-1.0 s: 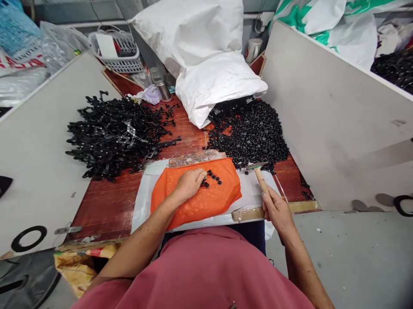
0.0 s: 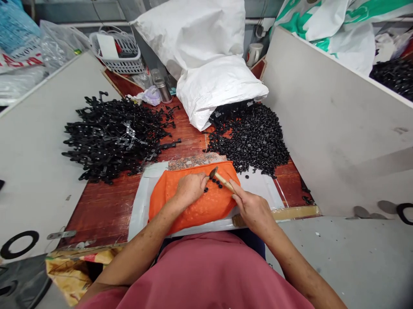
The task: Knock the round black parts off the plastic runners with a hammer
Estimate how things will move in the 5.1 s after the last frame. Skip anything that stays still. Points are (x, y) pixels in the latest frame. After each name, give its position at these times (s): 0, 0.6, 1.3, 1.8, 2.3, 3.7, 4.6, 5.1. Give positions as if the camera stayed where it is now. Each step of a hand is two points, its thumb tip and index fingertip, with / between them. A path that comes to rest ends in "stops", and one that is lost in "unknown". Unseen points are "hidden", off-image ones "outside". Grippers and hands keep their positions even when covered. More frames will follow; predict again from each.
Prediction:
wooden-handled hammer: (230, 186) (229, 186) (242, 188) (244, 188) (245, 188) (243, 189) (235, 189) (246, 196)
black plastic runner: (206, 184) (207, 185) (201, 177) (199, 187) (202, 183) (209, 188) (205, 196) (214, 179)
left hand: (207, 178)/(204, 183) (207, 179)/(204, 184) (204, 178)/(205, 173) (199, 186)/(204, 176) (205, 179)/(204, 182) (207, 176)/(205, 178) (208, 194)/(213, 190) (209, 180)/(211, 173)
right hand: (238, 196)/(232, 179) (237, 193)/(230, 177) (245, 196)/(241, 182) (246, 195)/(241, 182) (247, 194)/(241, 183) (248, 201)/(242, 182) (239, 197)/(231, 180) (251, 206)/(246, 190)

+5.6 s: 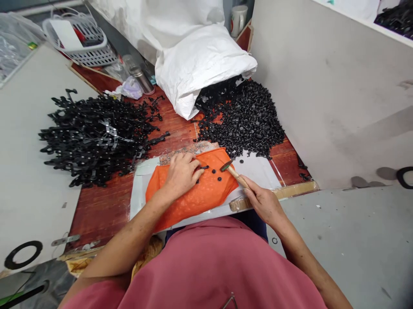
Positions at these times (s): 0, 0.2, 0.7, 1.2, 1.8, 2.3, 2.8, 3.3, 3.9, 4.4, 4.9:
wooden-handled hammer: (242, 181) (240, 181) (242, 181) (241, 180) (234, 179) (238, 179) (254, 182) (266, 169) stops
black plastic runner: (199, 173) (200, 174) (206, 180) (207, 180) (207, 180) (185, 169) hidden hidden hidden hidden hidden
handful of small round black parts: hidden hidden hidden hidden hidden hidden hidden hidden (232, 134) (246, 129) (239, 137)
left hand: (201, 169)/(199, 168) (202, 168)/(200, 173) (209, 172)/(206, 179) (210, 173)/(208, 177) (210, 173)/(206, 179) (184, 158)/(183, 164) (214, 178)/(214, 176) (200, 149)/(199, 151) (224, 133)/(222, 130) (246, 120)/(245, 125) unknown
right hand: (246, 189)/(240, 176) (246, 190)/(240, 176) (246, 189)/(240, 176) (247, 189)/(241, 175) (241, 189)/(235, 172) (243, 186)/(236, 172) (256, 185)/(254, 186) (247, 154)/(249, 147) (229, 149)/(237, 136) (236, 138)/(243, 128) (233, 129)/(232, 128)

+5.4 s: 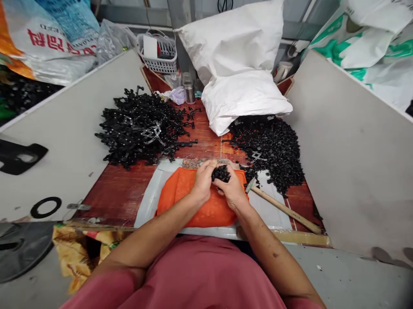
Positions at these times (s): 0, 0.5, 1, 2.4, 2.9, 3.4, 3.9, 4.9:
handful of small round black parts: (221, 173) (203, 182) (204, 185) (214, 188) (211, 185) (209, 186) (207, 187) (205, 186)
left hand: (220, 160)/(217, 167) (182, 163)/(186, 168) (185, 179)/(187, 179) (204, 192)/(204, 192) (220, 208)/(213, 208) (223, 192)/(222, 192) (220, 190)/(217, 193) (233, 196)/(228, 199)
right hand: (214, 178)/(220, 169) (222, 169)/(223, 165) (226, 181)/(220, 176) (237, 200)/(228, 189) (239, 201)/(228, 194) (234, 193)/(228, 187) (234, 186)/(229, 182) (244, 197)/(242, 195)

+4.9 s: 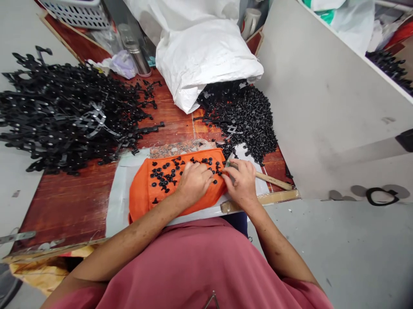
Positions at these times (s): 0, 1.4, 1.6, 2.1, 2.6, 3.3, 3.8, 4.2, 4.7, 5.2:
handful of small round black parts: (181, 173) (184, 176) (180, 174) (188, 180) (186, 173) (192, 181) (192, 182) (188, 178) (193, 180) (193, 179)
left hand: (212, 177)/(209, 181) (210, 161)/(211, 163) (218, 164)/(216, 168) (214, 160)/(212, 164) (195, 174)/(193, 181) (194, 158)/(193, 161) (196, 163)/(193, 166) (199, 163)/(198, 169) (184, 167)/(185, 170) (187, 166)/(189, 168)
right hand: (224, 175)/(222, 174) (223, 169)/(219, 168) (222, 169)/(220, 170) (224, 168)/(222, 173) (205, 164)/(205, 169) (210, 151)/(209, 152) (207, 158)/(205, 160) (202, 156)/(201, 159) (197, 156)/(201, 158) (206, 153)/(204, 155)

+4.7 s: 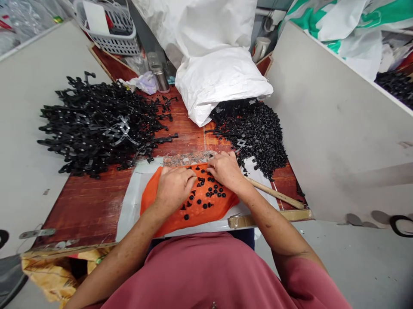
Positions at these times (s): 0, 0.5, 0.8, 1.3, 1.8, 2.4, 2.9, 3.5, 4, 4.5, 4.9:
left hand: (195, 177)/(195, 180) (197, 177)/(199, 178) (194, 175)/(194, 178) (196, 173)/(196, 177) (198, 184)/(195, 187) (196, 178)/(197, 180) (202, 175)/(200, 179) (185, 169)/(185, 173) (177, 174)/(179, 177) (184, 171)/(184, 173) (187, 178)/(185, 181)
right hand: (208, 168)/(211, 169) (216, 164)/(214, 166) (217, 167)/(214, 168) (210, 168)/(209, 171) (227, 168)/(225, 170) (220, 170)/(216, 170) (218, 162)/(217, 164) (217, 165)/(217, 168) (220, 159)/(219, 162) (198, 166)/(200, 170) (198, 168)/(198, 170)

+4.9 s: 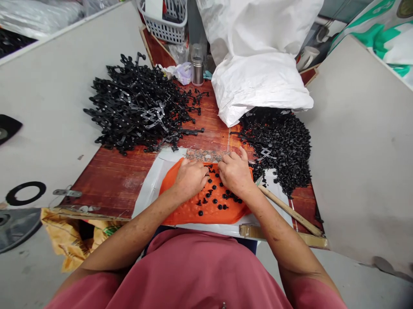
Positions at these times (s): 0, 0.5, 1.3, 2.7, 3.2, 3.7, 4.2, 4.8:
handful of small round black parts: (212, 191) (208, 190) (207, 190) (203, 187) (206, 186) (209, 179) (216, 181) (221, 181)
left hand: (207, 175)/(205, 178) (209, 163)/(209, 166) (205, 158)/(205, 160) (195, 168)/(196, 171) (198, 181)/(198, 186) (208, 193)/(206, 197) (219, 205)/(217, 206) (225, 194)/(222, 194)
right hand: (221, 168)/(219, 170) (217, 168)/(217, 170) (215, 167)/(214, 168) (213, 183)/(210, 185) (214, 178)/(214, 180) (214, 189)/(213, 192) (232, 200)/(229, 200) (235, 203)/(233, 204)

